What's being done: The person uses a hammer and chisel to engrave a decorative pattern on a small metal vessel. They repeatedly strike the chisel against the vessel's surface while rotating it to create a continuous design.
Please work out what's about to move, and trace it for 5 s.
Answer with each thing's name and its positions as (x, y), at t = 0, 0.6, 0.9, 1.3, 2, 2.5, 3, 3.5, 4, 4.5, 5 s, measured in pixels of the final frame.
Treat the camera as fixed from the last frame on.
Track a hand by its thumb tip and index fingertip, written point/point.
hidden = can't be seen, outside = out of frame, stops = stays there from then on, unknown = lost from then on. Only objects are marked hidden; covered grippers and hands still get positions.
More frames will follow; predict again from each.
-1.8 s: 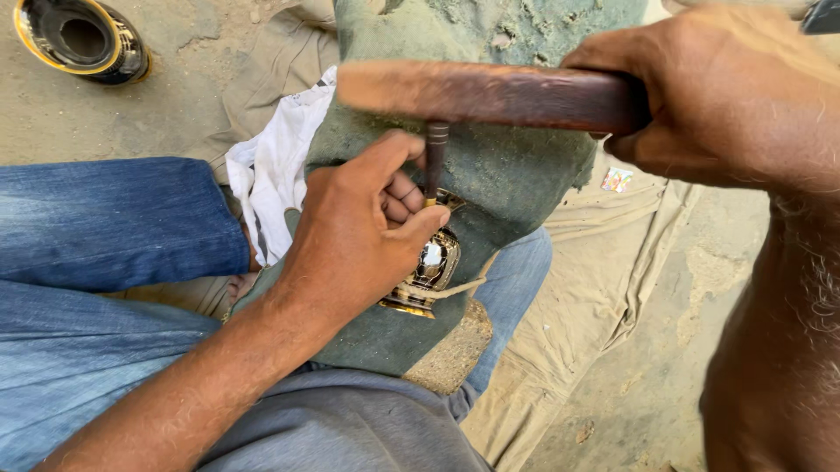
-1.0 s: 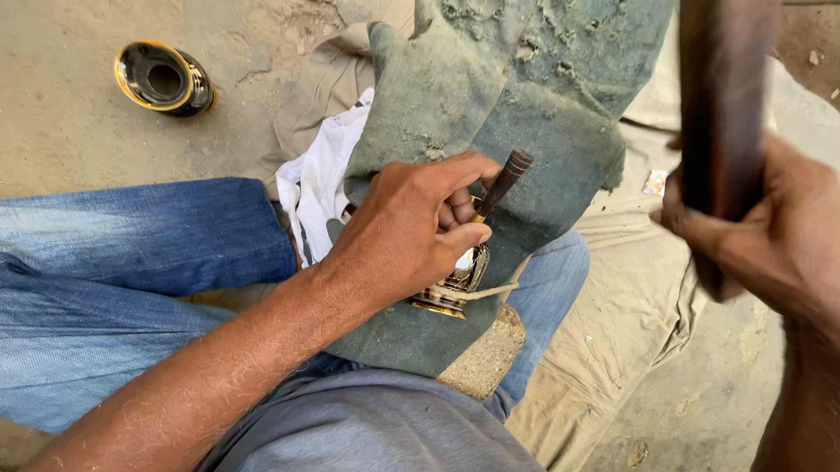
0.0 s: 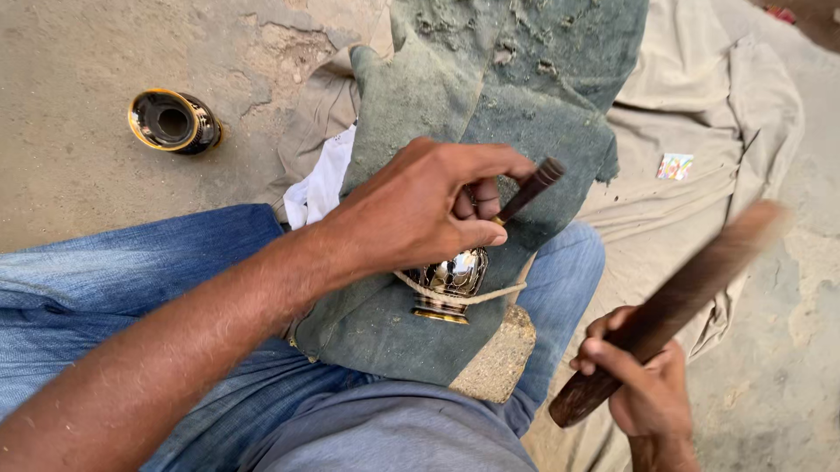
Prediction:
dark wooden mallet stick: (669, 312) (703, 303) (709, 330) (712, 283) (781, 246) (696, 68) (646, 106) (742, 199) (700, 212) (733, 195) (773, 249)
small chisel with dark handle: (522, 197) (544, 227) (543, 229) (522, 205) (460, 185) (451, 190) (495, 191) (507, 191) (536, 223) (531, 225) (526, 196)
left hand: (500, 240)/(530, 176) (505, 253)/(559, 216) (500, 251)/(559, 217) (496, 240)/(533, 194) (476, 222)/(463, 185) (470, 228)/(440, 193) (493, 238)/(493, 200) (495, 234)/(510, 185) (510, 255)/(542, 213) (503, 257)/(534, 214) (501, 243)/(533, 185)
right hand: (600, 344)/(615, 326) (602, 340)/(622, 327) (637, 322)/(664, 305) (669, 275)/(702, 245) (681, 188)/(692, 141) (649, 140)/(665, 109) (662, 170)/(683, 141) (689, 227)/(725, 179) (653, 297)/(669, 238) (654, 291)/(677, 269) (683, 282)/(709, 273)

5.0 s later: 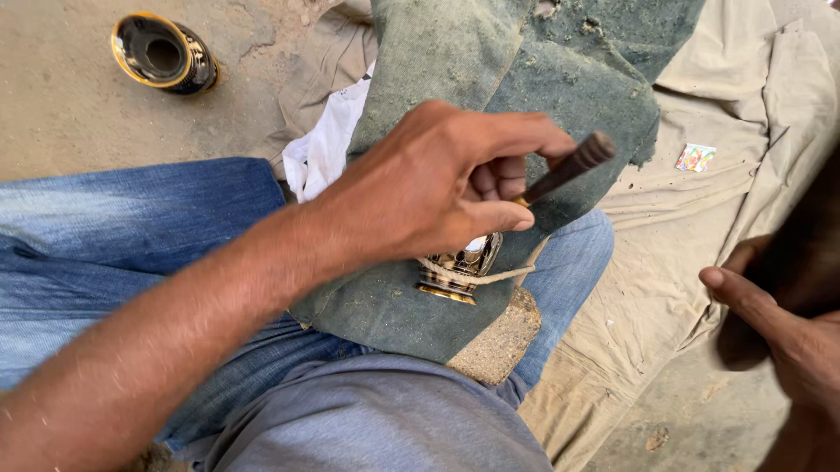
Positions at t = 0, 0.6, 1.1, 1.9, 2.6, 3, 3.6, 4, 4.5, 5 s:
dark wooden mallet stick: (803, 256) (707, 329) (738, 304) (530, 363) hidden hidden hidden hidden (635, 300) (642, 300)
small chisel with dark handle: (559, 174) (561, 231) (558, 224) (391, 240) (426, 269) (462, 301) (448, 302) (478, 349) (572, 204) (578, 214)
engraved black and brass vase: (462, 250) (462, 250) (462, 250) (462, 250) (474, 254) stops
beige rope: (470, 279) (470, 279) (470, 279) (470, 279) (470, 279) (492, 296) (484, 281) (474, 300) (487, 296) (487, 296)
left hand: (523, 224)/(569, 163) (506, 244)/(585, 223) (503, 241)/(573, 220) (398, 284)/(404, 235) (421, 306)/(427, 256) (438, 331)/(458, 288) (437, 333)/(452, 287) (449, 347)/(475, 325) (542, 238)/(571, 195) (538, 216)/(579, 207)
right hand: (700, 281)/(728, 275) (599, 372)/(623, 364) (631, 359)/(657, 353) (547, 369)/(563, 348) (472, 326)/(486, 323) (493, 322)/(500, 316) (572, 287)/(568, 268) (495, 192)/(502, 170) (576, 314)/(605, 274) (558, 337)/(583, 315)

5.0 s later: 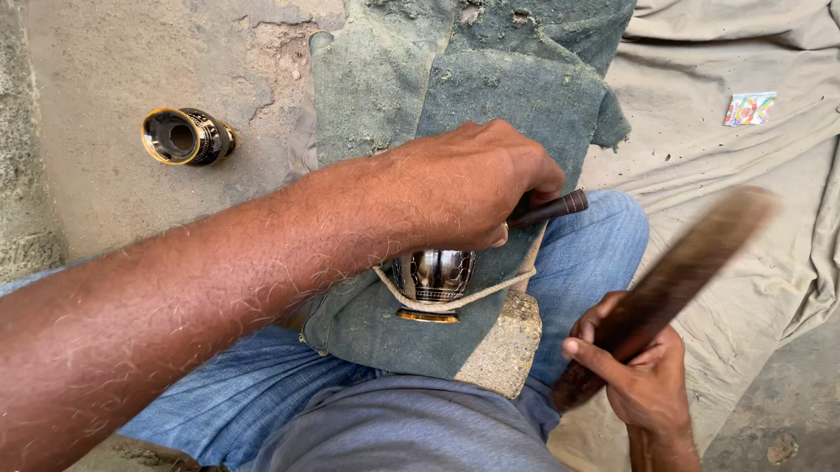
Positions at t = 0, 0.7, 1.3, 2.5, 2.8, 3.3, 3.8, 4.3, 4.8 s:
dark wooden mallet stick: (667, 291) (616, 327) (640, 354) (803, 91) (649, 60) (625, 138) (753, 268) (668, 247) (703, 345)
small chisel with dark handle: (543, 212) (550, 251) (543, 277) (468, 188) (449, 197) (433, 206) (515, 193) (529, 220) (546, 273)
left hand: (500, 221)/(545, 204) (496, 257)/(537, 245) (481, 257)/(538, 266) (465, 236)/(462, 185) (457, 240)/(439, 190) (458, 237)/(430, 202) (490, 232)/(516, 178) (495, 248)/(527, 204) (493, 263)/(552, 256)
right hand: (575, 342)/(601, 315) (569, 357)/(585, 339) (568, 366)/(590, 351) (703, 185)/(735, 134) (694, 149)/(721, 83) (717, 173)/(693, 84) (647, 290)/(709, 225) (628, 316)/(642, 281) (583, 371)/(602, 364)

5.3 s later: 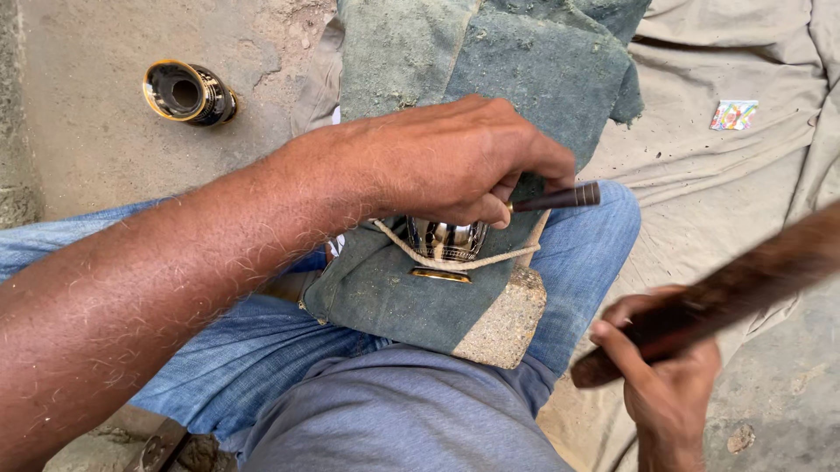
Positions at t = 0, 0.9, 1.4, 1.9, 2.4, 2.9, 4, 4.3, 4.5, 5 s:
dark wooden mallet stick: (728, 291) (691, 158) (629, 67) (628, 84) (767, 172) (679, 270) (651, 219) (774, 180) (682, 76) (800, 26)
small chisel with dark handle: (549, 201) (519, 176) (463, 149) (441, 164) (527, 168) (547, 221) (523, 199) (490, 171) (477, 174) (431, 179)
left hand: (497, 217)/(548, 185) (493, 209)/(527, 157) (464, 200)/(467, 138) (463, 202)/(439, 154) (502, 212)/(535, 151) (516, 220)/(563, 203) (495, 227)/(533, 179) (476, 218)/(493, 153) (467, 221)/(471, 151) (456, 220)/(430, 170)
right hand: (606, 324)/(640, 303) (663, 237)/(690, 184) (692, 142)/(684, 83) (714, 95)/(699, 27) (679, 212)/(717, 155) (592, 325)/(608, 315) (630, 289)/(672, 247) (686, 204)/(712, 201) (671, 178)/(694, 140) (674, 162)/(698, 80)

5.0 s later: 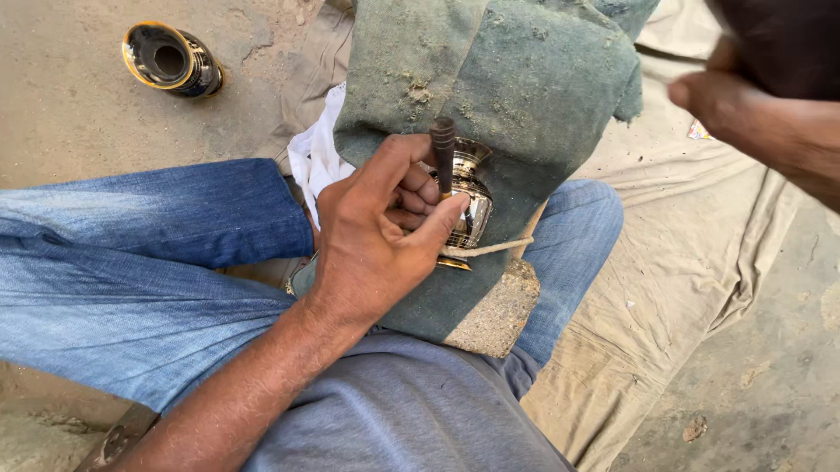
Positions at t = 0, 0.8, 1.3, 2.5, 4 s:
dark wooden mallet stick: (787, 39) (634, 169) (659, 274) (711, 320) (680, 234)
small chisel with dark handle: (444, 161) (526, 164) (548, 217) (524, 178) (538, 190)
left hand: (466, 203)/(445, 151) (507, 206)/(533, 145) (510, 221)/(558, 201) (495, 213)/(529, 164) (514, 219)/(546, 170)
right hand: (665, 160)/(691, 84) (644, 238)/(664, 216) (593, 309)/(615, 298) (621, 322)/(685, 288) (639, 286)/(666, 284)

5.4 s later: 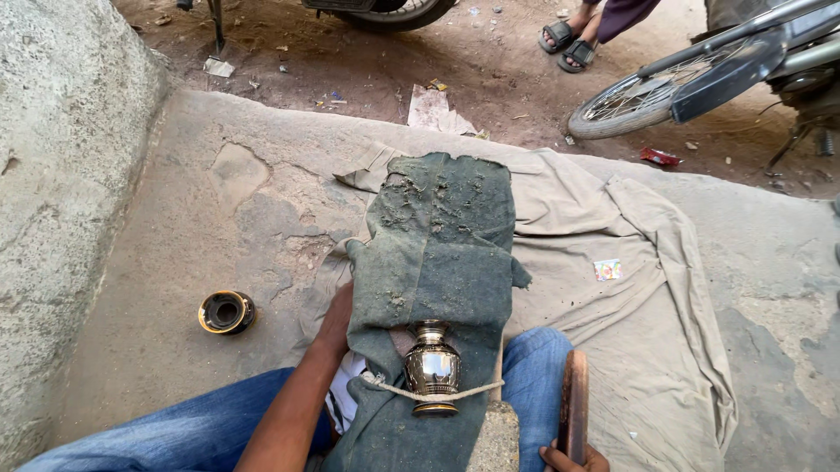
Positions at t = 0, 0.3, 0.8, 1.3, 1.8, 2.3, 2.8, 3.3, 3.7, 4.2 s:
dark wooden mallet stick: (574, 413) (570, 410) (571, 421) (568, 449) (573, 449) (616, 412) (630, 379) (642, 324) (694, 354) (562, 333)
small chisel with dark handle: hidden (296, 320) (360, 387) (436, 466) (424, 328) (477, 353) (477, 358) (440, 335) (436, 334) (445, 330)
left hand: (397, 284)/(397, 268) (335, 303)/(325, 298) (466, 464)/(487, 448) outside/(441, 448) (433, 354)/(429, 334) (459, 371)/(483, 338) (456, 365)/(487, 341) (441, 364)/(437, 322) (443, 362)/(431, 321) (442, 361)/(443, 317)
right hand: (527, 434)/(539, 429) (523, 430)/(540, 423) (530, 436)/(539, 432) (538, 445)/(544, 441) (542, 449)/(549, 444) (561, 444)/(572, 396) (580, 411)/(588, 394) (607, 335)/(614, 321) (638, 309)/(651, 305) (560, 399)/(565, 363)

